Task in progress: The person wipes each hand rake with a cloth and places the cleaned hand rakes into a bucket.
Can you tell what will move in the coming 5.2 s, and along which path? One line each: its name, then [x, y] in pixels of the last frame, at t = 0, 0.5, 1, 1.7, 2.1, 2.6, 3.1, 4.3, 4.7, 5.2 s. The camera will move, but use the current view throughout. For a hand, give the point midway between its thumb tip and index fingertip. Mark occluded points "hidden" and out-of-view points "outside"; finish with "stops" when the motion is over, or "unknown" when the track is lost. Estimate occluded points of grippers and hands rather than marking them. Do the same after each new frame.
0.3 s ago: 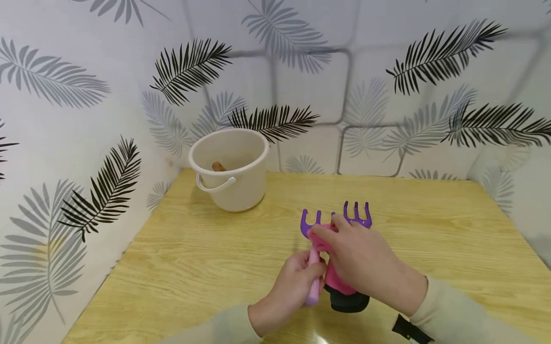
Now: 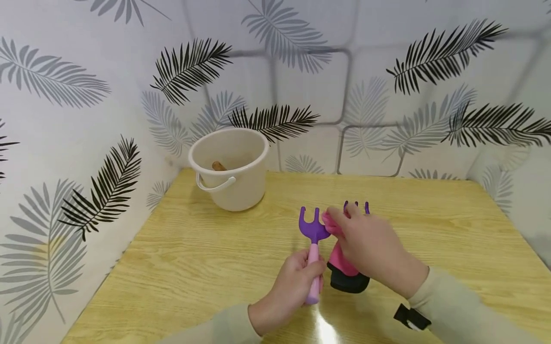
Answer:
pink and black cloth: [341, 257] [339, 255] [336, 273] [339, 248] [336, 253] [336, 255] [339, 240] [346, 254] [347, 259] [348, 247]
right hand: [329, 220] [329, 217] [320, 232] [317, 214] [308, 232] [310, 226] [321, 213] [327, 218] [332, 223] [339, 213]

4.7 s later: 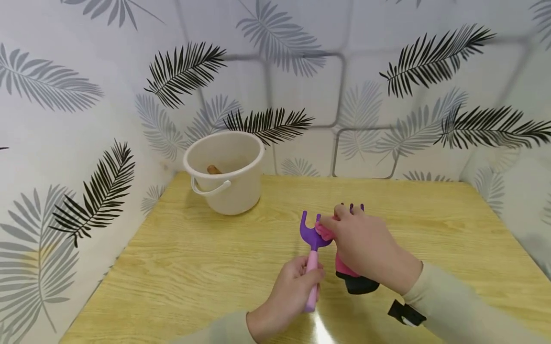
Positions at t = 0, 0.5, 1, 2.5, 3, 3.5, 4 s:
pink and black cloth: [343, 261] [343, 249] [335, 278] [341, 263] [329, 258] [337, 250] [338, 259]
right hand: [327, 225] [334, 215] [321, 239] [314, 243] [307, 227] [317, 218] [321, 223]

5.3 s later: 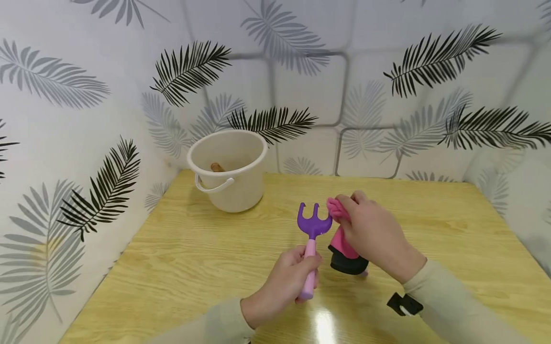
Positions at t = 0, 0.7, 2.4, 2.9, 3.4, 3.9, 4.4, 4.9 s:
purple hand rake with pink handle: [311, 247] [242, 162] hidden [221, 165] stops
purple hand rake with pink handle: [364, 273] [364, 273] [364, 273] [364, 273] [361, 236] [350, 229] [319, 236] [310, 243]
pink and black cloth: [343, 244] [361, 272] [399, 292] [405, 292] [405, 299] [407, 300] [389, 277] [359, 253]
left hand: [320, 252] [248, 167] [254, 162] [335, 237] [356, 251] [347, 240] [322, 243] [315, 252]
right hand: [333, 208] [340, 233] [374, 247] [381, 246] [378, 253] [379, 253] [363, 237] [335, 221]

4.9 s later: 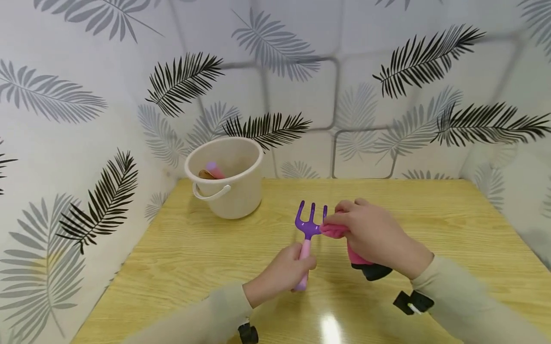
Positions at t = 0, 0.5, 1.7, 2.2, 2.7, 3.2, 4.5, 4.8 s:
purple hand rake with pink handle: [307, 245] [308, 250] [315, 257] [311, 255] [318, 262] [310, 252] stops
pink and black cloth: [356, 253] [334, 257] [328, 257] [339, 263] [326, 251] [340, 262] [340, 264] [352, 255]
left hand: [312, 254] [314, 259] [318, 268] [317, 266] [321, 275] [317, 264] stops
right hand: [331, 222] [318, 230] [311, 225] [321, 234] [315, 222] [320, 231] [321, 233] [334, 226]

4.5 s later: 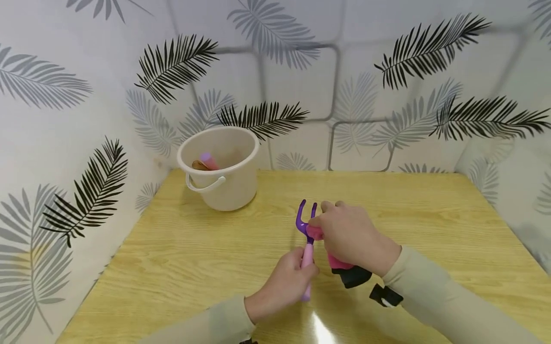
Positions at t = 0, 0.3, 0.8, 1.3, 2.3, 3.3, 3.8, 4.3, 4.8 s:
pink and black cloth: [337, 259] [349, 250] [344, 258] [342, 260] [340, 249] [333, 253] [327, 251] [341, 262] [333, 257]
left hand: [316, 258] [316, 260] [312, 256] [312, 255] [311, 250] [316, 259] [318, 267] [315, 264] [315, 269]
right hand: [318, 228] [331, 221] [325, 226] [323, 226] [323, 215] [314, 220] [308, 219] [320, 232] [312, 230]

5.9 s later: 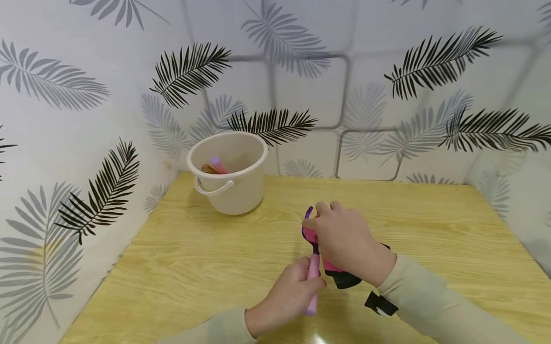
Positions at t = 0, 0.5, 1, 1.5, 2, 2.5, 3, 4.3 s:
purple hand rake with pink handle: [315, 258] [312, 255] [318, 261] [313, 257] [311, 256] [313, 261] [312, 261] [301, 246]
pink and black cloth: [330, 262] [344, 265] [329, 260] [350, 263] [345, 269] [352, 262] [334, 262] [349, 262]
left hand: [320, 273] [319, 266] [324, 273] [322, 268] [320, 267] [321, 271] [320, 271] [304, 248]
right hand: [313, 227] [326, 234] [313, 227] [330, 232] [324, 235] [332, 229] [320, 229] [327, 224]

